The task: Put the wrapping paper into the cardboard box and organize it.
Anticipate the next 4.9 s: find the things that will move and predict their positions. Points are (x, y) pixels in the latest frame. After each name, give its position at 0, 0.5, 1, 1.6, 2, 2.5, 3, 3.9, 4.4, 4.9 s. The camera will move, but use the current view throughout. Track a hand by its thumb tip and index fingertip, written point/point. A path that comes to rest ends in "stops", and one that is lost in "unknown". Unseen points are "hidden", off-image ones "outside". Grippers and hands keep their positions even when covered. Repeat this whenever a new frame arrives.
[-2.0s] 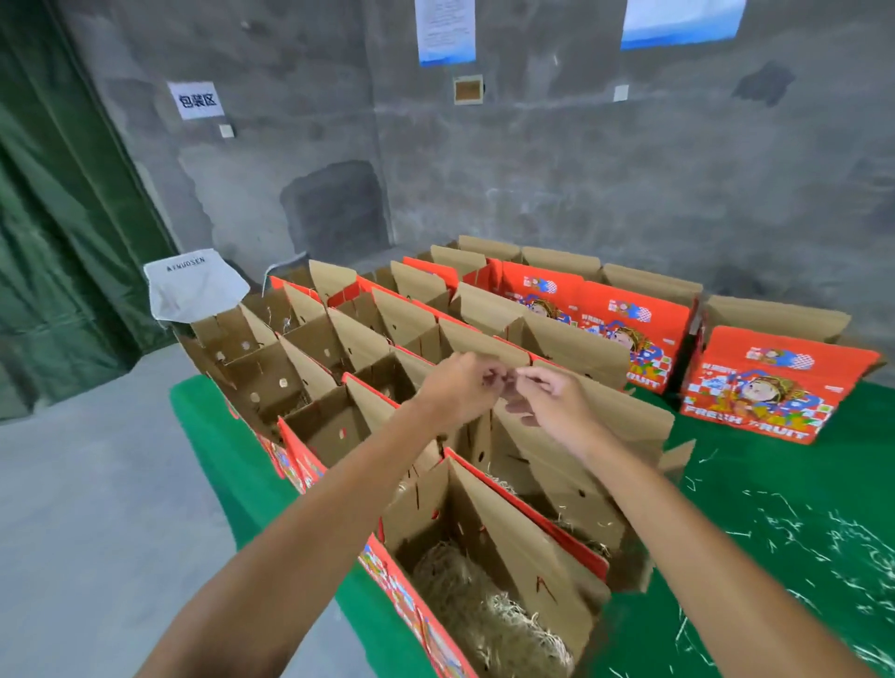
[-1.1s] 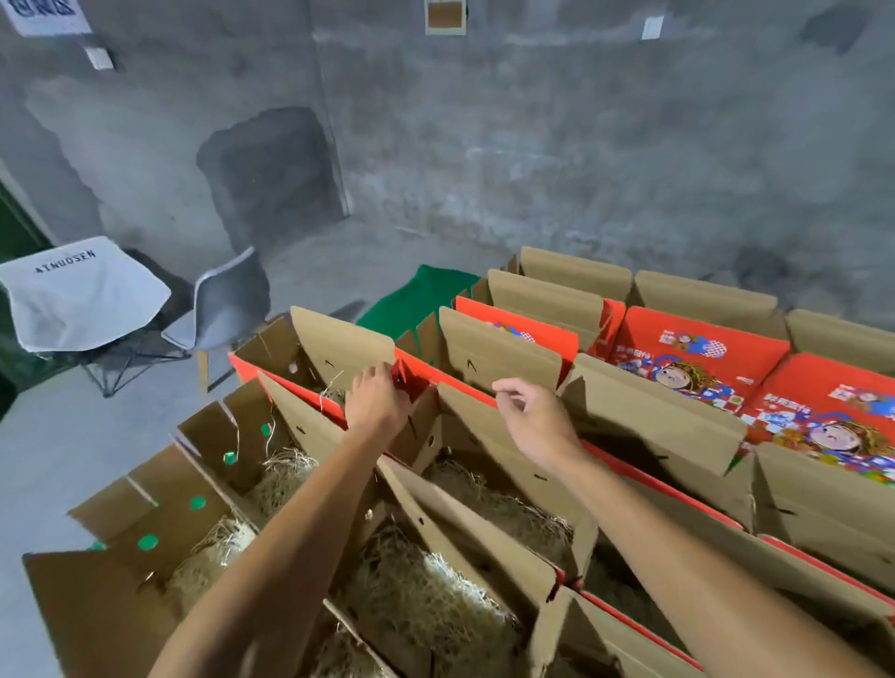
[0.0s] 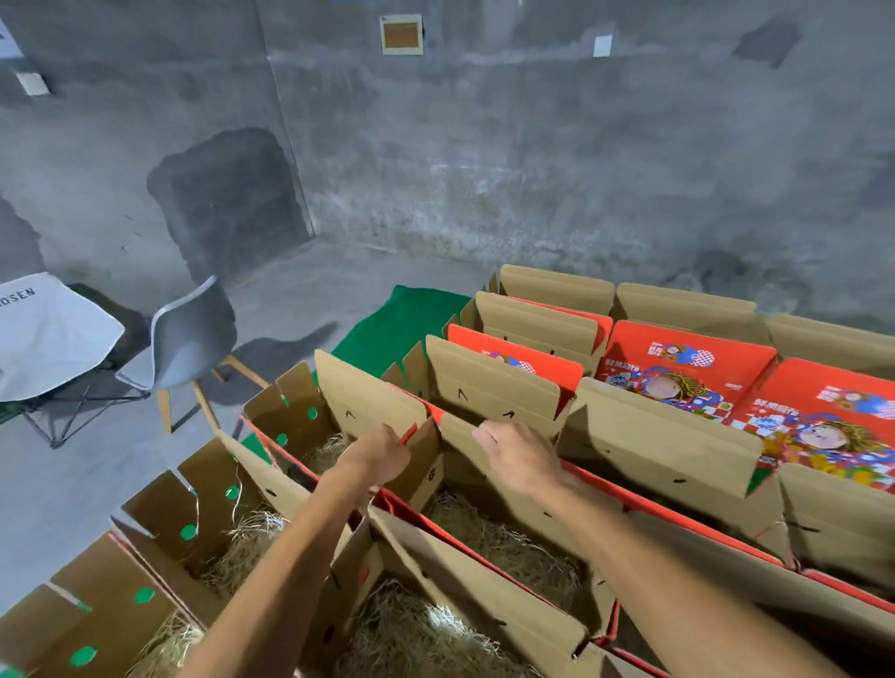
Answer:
red cardboard fruit box: (524, 343) (524, 343) (524, 343) (524, 343) (524, 343) (524, 343) (524, 343) (504, 342) (635, 361) outside
red cardboard fruit box: (473, 391) (474, 397) (449, 390) (455, 393) (430, 380) (412, 376) (398, 377) (424, 379) stops
red cardboard fruit box: (657, 461) (656, 459) (614, 448) (631, 462) (584, 439) stops
red cardboard fruit box: (836, 538) (836, 538) (836, 538) (836, 538) outside outside (754, 509) (735, 502) stops
left hand: (400, 444)/(394, 450) (459, 428)/(448, 405) (515, 434)/(486, 434) (544, 442)/(527, 434) (500, 421)/(498, 421) (467, 417)/(466, 413) (461, 415)/(456, 411) (577, 368)/(572, 362) (696, 294)/(674, 291) outside
right hand: (477, 428)/(487, 448) (548, 435)/(565, 437) (528, 405)/(543, 437) (575, 402)/(580, 411) (743, 427)/(776, 452) (751, 496)/(757, 521) (646, 423)/(629, 456) (722, 400)/(707, 430) outside unknown

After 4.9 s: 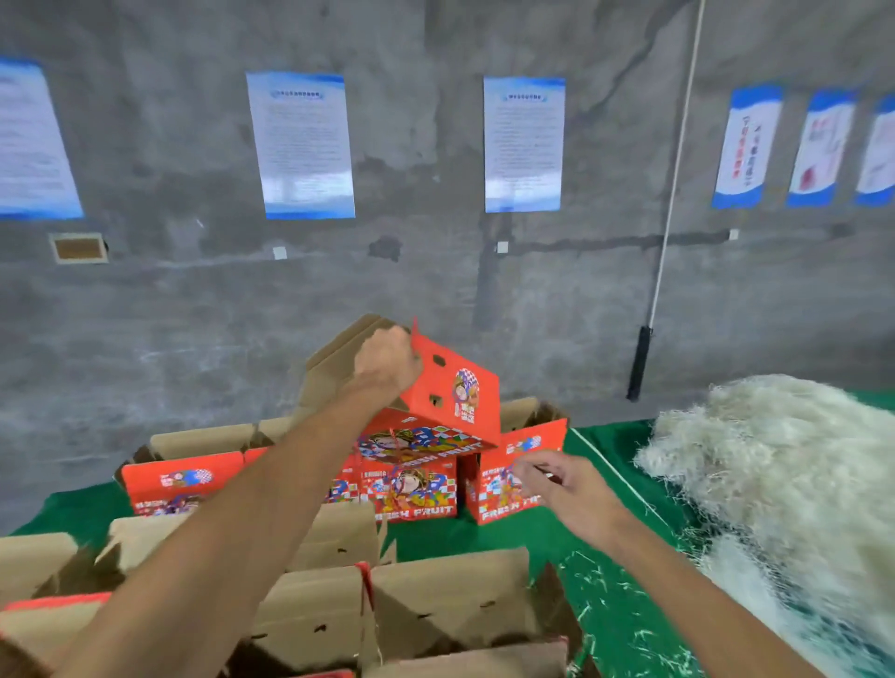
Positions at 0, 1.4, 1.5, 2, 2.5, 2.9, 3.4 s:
red cardboard fruit box: (401, 401) (658, 583) (670, 580) (662, 602) (666, 606) (656, 610) (649, 601)
left hand: (410, 354)/(402, 359) (766, 546)/(764, 567) (768, 520)/(767, 562) (749, 559)/(716, 536) (741, 554)/(728, 546) (741, 561)/(734, 545) (778, 551)/(769, 528)
right hand: (519, 471)/(513, 474) (779, 564)/(752, 580) (784, 539)/(747, 556) (752, 530)/(744, 517) (752, 556)/(737, 534) (747, 566)/(723, 551) (781, 554)/(765, 531)

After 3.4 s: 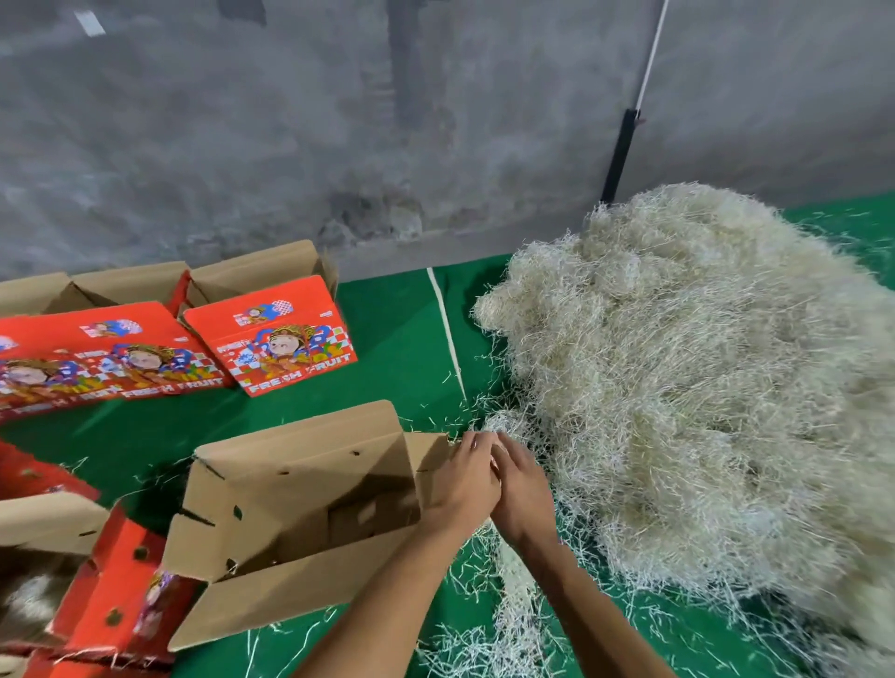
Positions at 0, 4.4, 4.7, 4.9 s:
red cardboard fruit box: (308, 520) (300, 542) stops
bunch of shredded paper: hidden hidden (439, 366) (446, 384)

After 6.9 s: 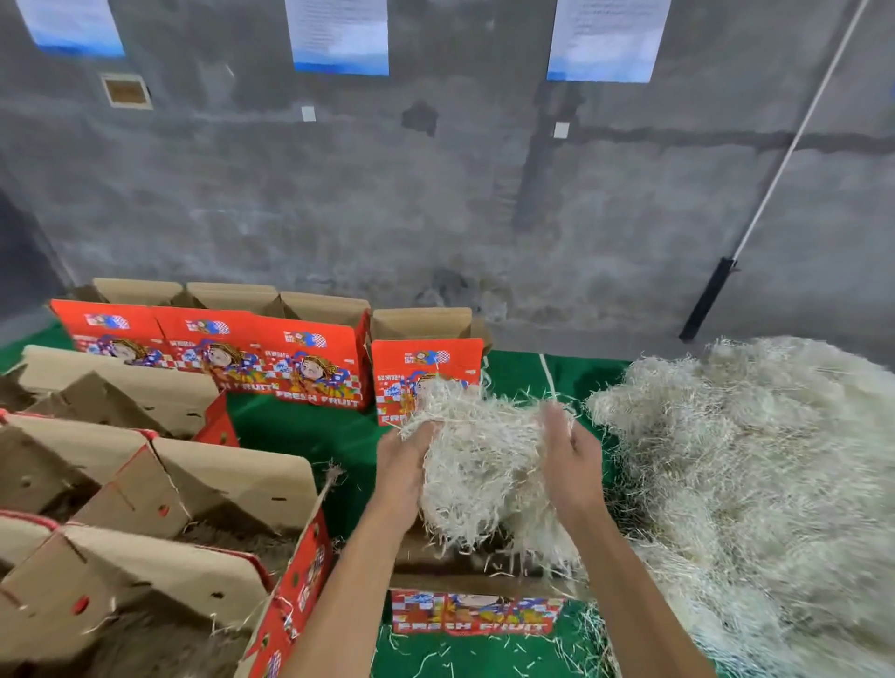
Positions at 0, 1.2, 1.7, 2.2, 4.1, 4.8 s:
bunch of shredded paper: (481, 468) (475, 463) (488, 466) (490, 471) (497, 476) (495, 505)
left hand: (446, 426)/(432, 425) (427, 433)/(442, 441) unknown
right hand: (542, 407)/(548, 449) (504, 413)/(504, 430) (533, 421)/(539, 417) (534, 412)/(542, 414) (545, 457)/(512, 458) (631, 452)/(597, 471)

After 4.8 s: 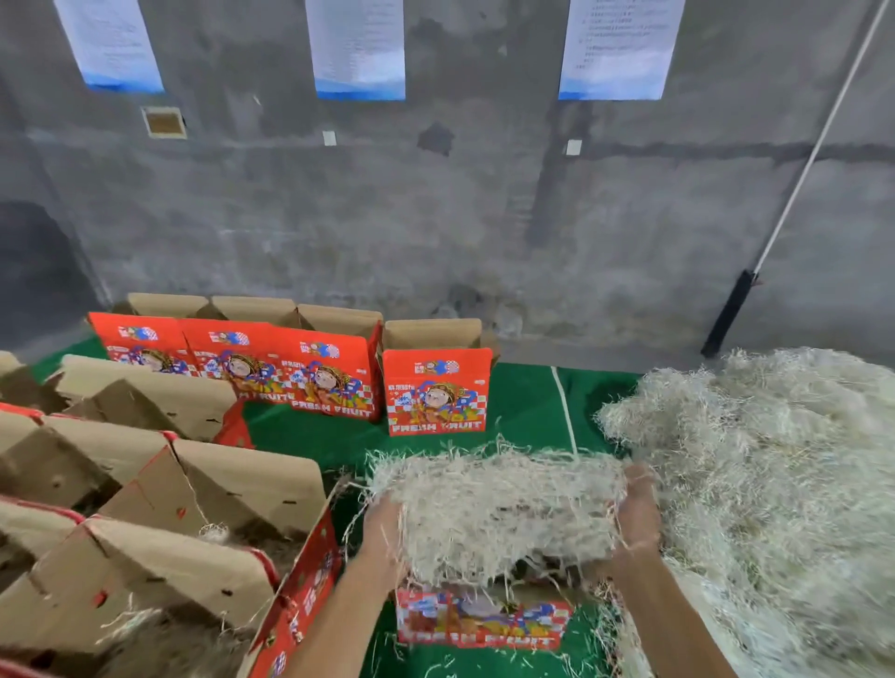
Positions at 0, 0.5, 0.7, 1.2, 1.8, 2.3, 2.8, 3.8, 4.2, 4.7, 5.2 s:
bunch of shredded paper: (498, 512) (482, 521) (483, 532) (495, 530) (471, 526) (482, 555) (477, 585) (476, 592) (468, 589) (477, 606) (482, 598)
left hand: (399, 504)/(419, 507) (454, 519)/(451, 519) (424, 511)/(416, 528) (434, 510)/(422, 510) (496, 565)/(505, 555) (450, 551)/(470, 531) (410, 598)/(440, 569) (441, 598)/(437, 582) (424, 600)/(422, 587) (422, 631)/(430, 605) (435, 608)/(440, 611)
right hand: (633, 458)/(602, 480) (491, 515)/(495, 526) (529, 495)/(536, 525) (544, 499)/(542, 526) (520, 535)/(524, 544) (495, 538)/(504, 524) (525, 637)/(510, 592) (538, 613)/(509, 585) (529, 598)/(529, 606) (494, 666)/(510, 676) (526, 610)/(519, 609)

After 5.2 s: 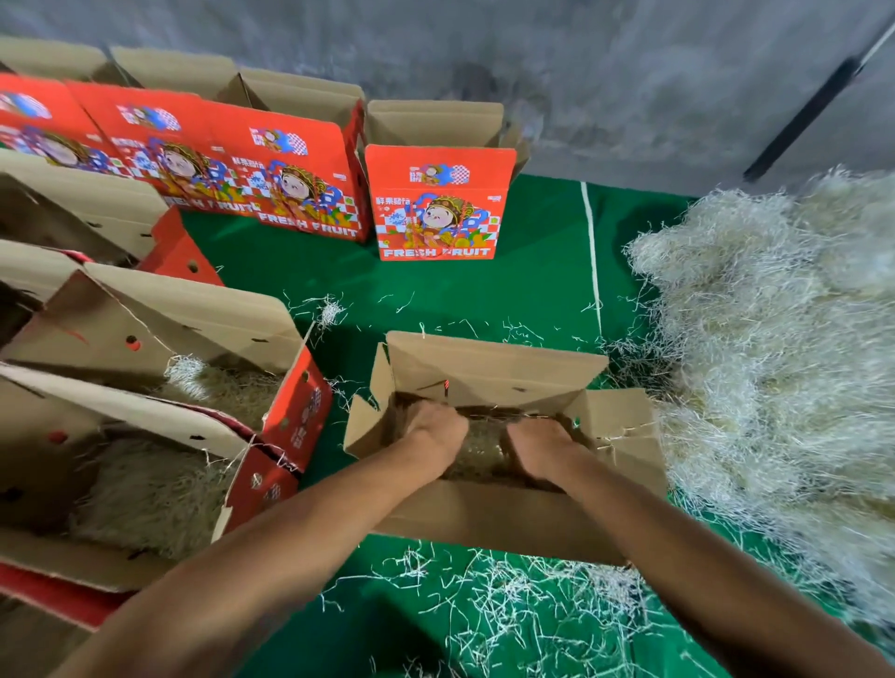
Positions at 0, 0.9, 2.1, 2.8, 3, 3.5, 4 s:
red cardboard fruit box: (492, 445) (492, 445) (492, 445) (492, 445) (503, 461) (504, 458) (437, 374)
bunch of shredded paper: (482, 443) (473, 448) (472, 436) (557, 487) (557, 487) hidden hidden
left hand: (432, 447)/(436, 448) (440, 440)/(439, 435) (477, 466)/(465, 460) (580, 465)/(541, 414) (600, 535)/(541, 465) (515, 468)/(552, 469) (452, 371)/(481, 365)
right hand: (526, 450)/(519, 447) (500, 469)/(507, 445) (500, 462)/(501, 453) (576, 415)/(573, 406) (624, 423)/(628, 429) (641, 404)/(626, 396) (553, 374)/(553, 377)

